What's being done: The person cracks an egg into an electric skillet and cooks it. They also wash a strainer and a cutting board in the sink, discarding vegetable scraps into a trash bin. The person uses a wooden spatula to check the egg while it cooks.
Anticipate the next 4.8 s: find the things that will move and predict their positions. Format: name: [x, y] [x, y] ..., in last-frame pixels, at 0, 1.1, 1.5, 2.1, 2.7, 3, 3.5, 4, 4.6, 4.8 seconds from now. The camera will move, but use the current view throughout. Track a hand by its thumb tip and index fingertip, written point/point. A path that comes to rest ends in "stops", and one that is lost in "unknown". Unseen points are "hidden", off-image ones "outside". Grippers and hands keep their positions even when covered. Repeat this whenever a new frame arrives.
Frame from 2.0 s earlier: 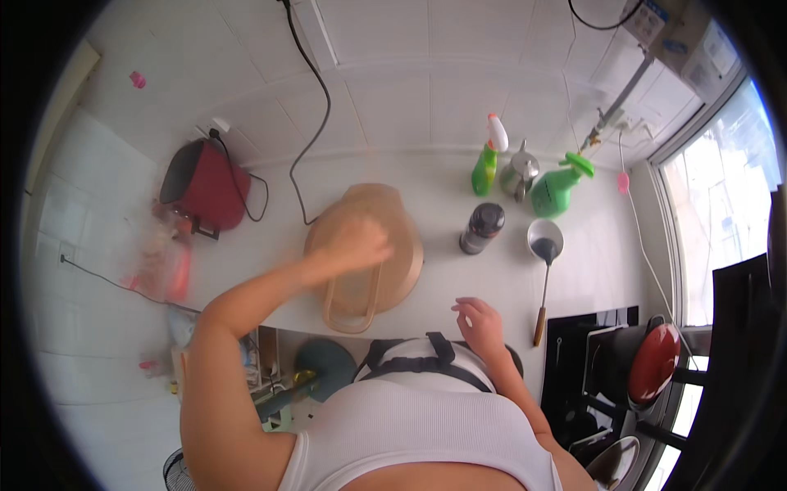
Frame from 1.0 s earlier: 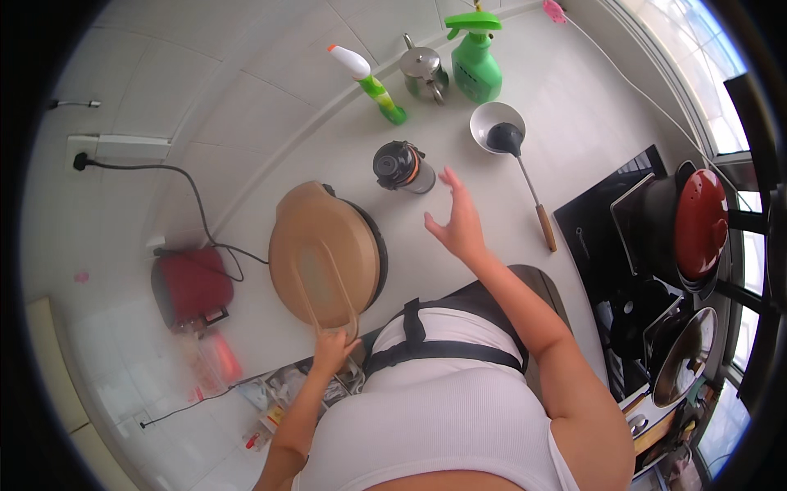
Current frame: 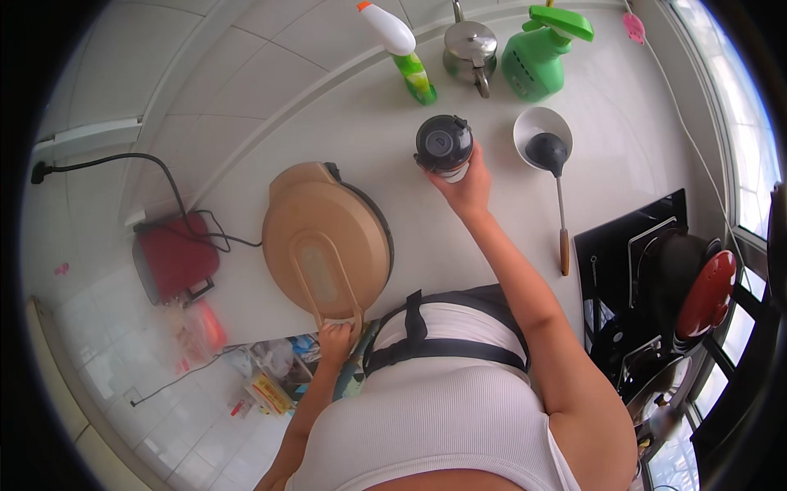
tan electric skillet lid: [325, 245] [236, 155] [239, 134] [235, 143] stops
dark drink bottle with black cap: [445, 147] [455, 136] [455, 136] [455, 136] [455, 136] [455, 136] [459, 94] [425, 175] [416, 205] [423, 210]
stainless steel oil kettle: [470, 50] [470, 50] [470, 50] [473, 51] [493, 57] [578, 150] [635, 295] [558, 224] [508, 212] [508, 212]
left hand: [355, 328]/[348, 333] [161, 132]/[150, 126] [163, 99]/[145, 101] [207, 236]/[179, 223] [279, 303]/[259, 300] [437, 200]/[382, 160] [482, 113]/[449, 84] [444, 192]/[425, 170] [432, 230]/[415, 194] [398, 230]/[387, 194]
right hand: [433, 170]/[466, 133] [481, 216]/[513, 175] [513, 229]/[543, 198] [483, 82]/[491, 76] [531, 97]/[524, 99] [611, 210]/[593, 213] [620, 337]/[608, 332] [570, 265]/[560, 261] [535, 249]/[541, 238] [570, 179]/[592, 158]

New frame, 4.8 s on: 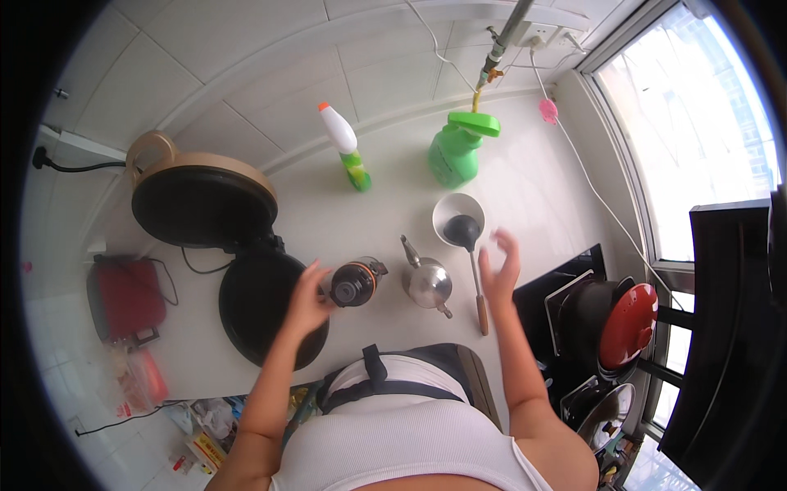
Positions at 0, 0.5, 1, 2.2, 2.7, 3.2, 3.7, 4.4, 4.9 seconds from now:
dark drink bottle with black cap: [355, 281] [356, 287] [356, 287] [351, 277] [356, 272] [407, 228] [439, 172] [440, 188] [440, 188]
stainless steel oil kettle: [428, 282] [428, 282] [428, 282] [428, 282] [424, 275] [476, 202] [475, 271] [437, 287] [309, 334]
wide green spray bottle: [456, 152] [438, 139] [399, 137] stops
slim green spray bottle with white head: [349, 153] [355, 148] [370, 141] stops
ladle with wooden handle: [473, 270] [473, 270] [473, 270] [520, 205] stops
white ladle-rest bowl: [457, 220] [457, 220] [457, 220] [502, 167] stops
left hand: [334, 298]/[325, 267] [369, 162]/[350, 145] [353, 180]/[338, 153] [368, 291]/[359, 281] [372, 283]/[360, 268] [424, 238]/[405, 216] [447, 200]/[426, 178] [357, 314]/[334, 287] [307, 380]/[286, 370]
right hand: [482, 250]/[500, 231] [432, 161]/[451, 136] [438, 185]/[462, 153] [521, 223]/[531, 208] [416, 296]/[436, 255] [462, 216]/[492, 185] [465, 285]/[505, 260] [457, 300]/[467, 307] [311, 338]/[327, 317]

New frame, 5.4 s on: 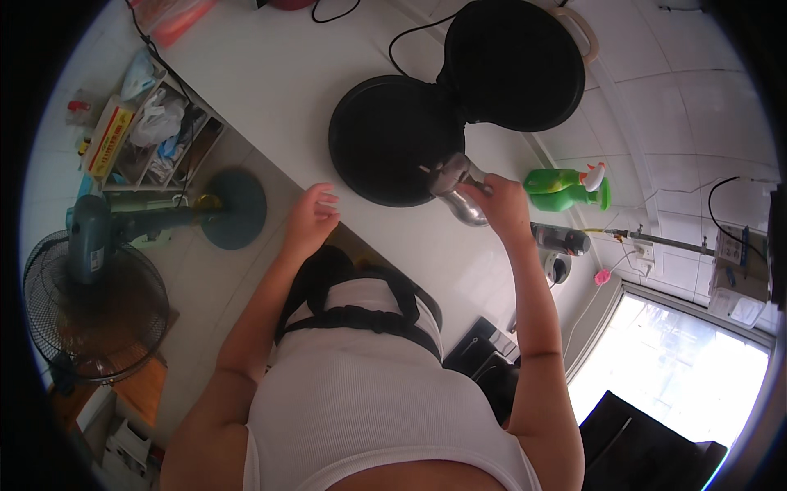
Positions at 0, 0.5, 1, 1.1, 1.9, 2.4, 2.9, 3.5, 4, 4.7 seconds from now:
stainless steel oil kettle: [461, 188] [461, 174] [459, 207] [468, 214] [504, 219] [506, 228] stops
dark-fronted dish drawer: hidden hidden hidden hidden hidden hidden hidden hidden [339, 378] [317, 405]
left hand: [336, 215]/[333, 187] [337, 226]/[335, 196] [350, 228]/[352, 199] [353, 231]/[356, 204] [289, 303]/[281, 292] [239, 319]/[238, 316] [234, 323]/[235, 321] [256, 322]/[254, 322] [248, 302]/[247, 294] [232, 347]/[234, 332]
right hand: [461, 188]/[486, 195] [465, 174]/[489, 186] [475, 227]/[471, 230] [480, 236]/[477, 236] [498, 234]/[498, 239] [408, 295]/[400, 285] [386, 275]/[374, 273] [326, 345]/[331, 343] [319, 387]/[325, 393] [313, 407]/[319, 407]

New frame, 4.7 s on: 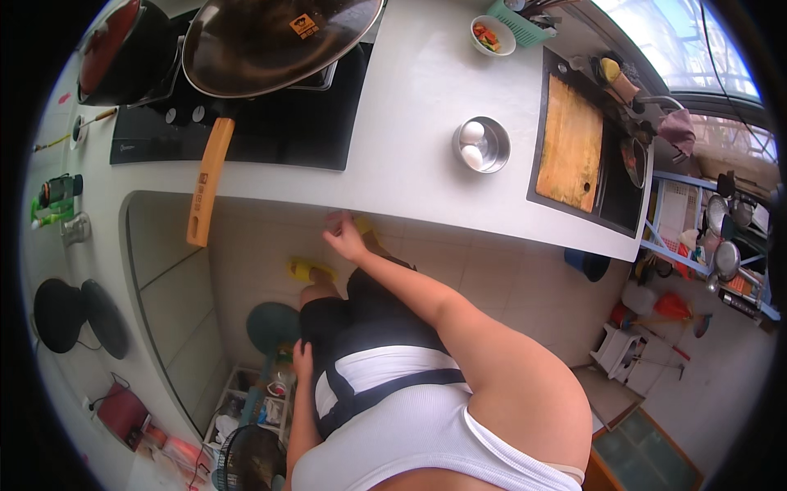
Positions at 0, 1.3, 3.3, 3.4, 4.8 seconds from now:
dark-fronted dish drawer: [332, 217] [257, 187] [246, 207] [245, 203] hidden
small empty white bowl: hidden hidden [396, 188] [438, 153] [98, 254]
left hand: [308, 341]/[301, 336] [292, 246]/[292, 240] [296, 222]/[284, 229] [295, 220]/[285, 224] [115, 243]/[118, 247]
right hand: [327, 229]/[332, 215] [358, 227]/[360, 207] [455, 200]/[447, 188] [486, 174]/[480, 164] [164, 343]/[157, 334]

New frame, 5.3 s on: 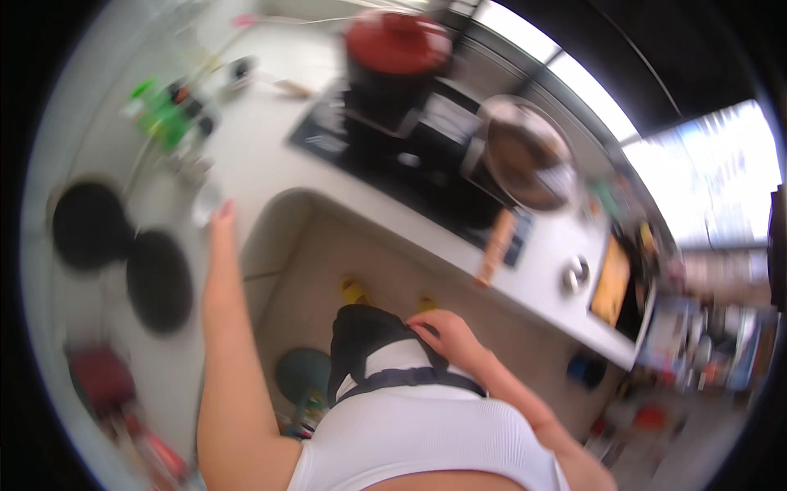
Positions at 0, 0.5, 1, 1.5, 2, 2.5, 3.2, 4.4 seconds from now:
white egg: hidden [583, 274] [572, 266] [616, 263] [456, 271] [204, 306] [182, 203] [173, 250]
left hand: [222, 200]/[224, 200] [246, 230]/[250, 234] [377, 282]/[363, 274] [352, 318]/[345, 308] [292, 317]/[287, 306] [213, 301]/[213, 286] [186, 324]/[184, 321] [183, 325]/[179, 321]
right hand: [422, 329]/[417, 323] [559, 295]/[560, 289] [564, 266]/[573, 263] [623, 264]/[610, 249] [438, 292]/[447, 231] [232, 318]/[207, 294] [197, 214]/[188, 196] [193, 250]/[176, 246]

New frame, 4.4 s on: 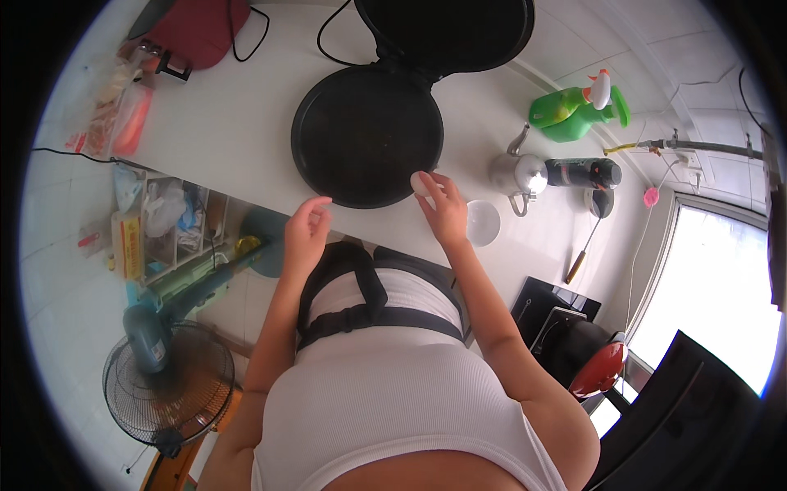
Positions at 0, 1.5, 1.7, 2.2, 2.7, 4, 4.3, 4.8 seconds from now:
white egg: [422, 183] [382, 134] [381, 134] [377, 133] [374, 135] [390, 108] [404, 121] [423, 140]
left hand: [326, 213]/[329, 201] [378, 147]/[378, 126] [377, 145]/[378, 125] [371, 143]/[376, 124] [365, 142]/[374, 124] [253, 141]/[243, 122] [265, 132]/[253, 109] outside
right hand: [420, 197]/[424, 175] [386, 152]/[386, 124] [386, 149]/[386, 123] [385, 150]/[381, 120] [387, 152]/[377, 121] [389, 126]/[399, 96] [397, 138]/[410, 115] [394, 152]/[414, 130]

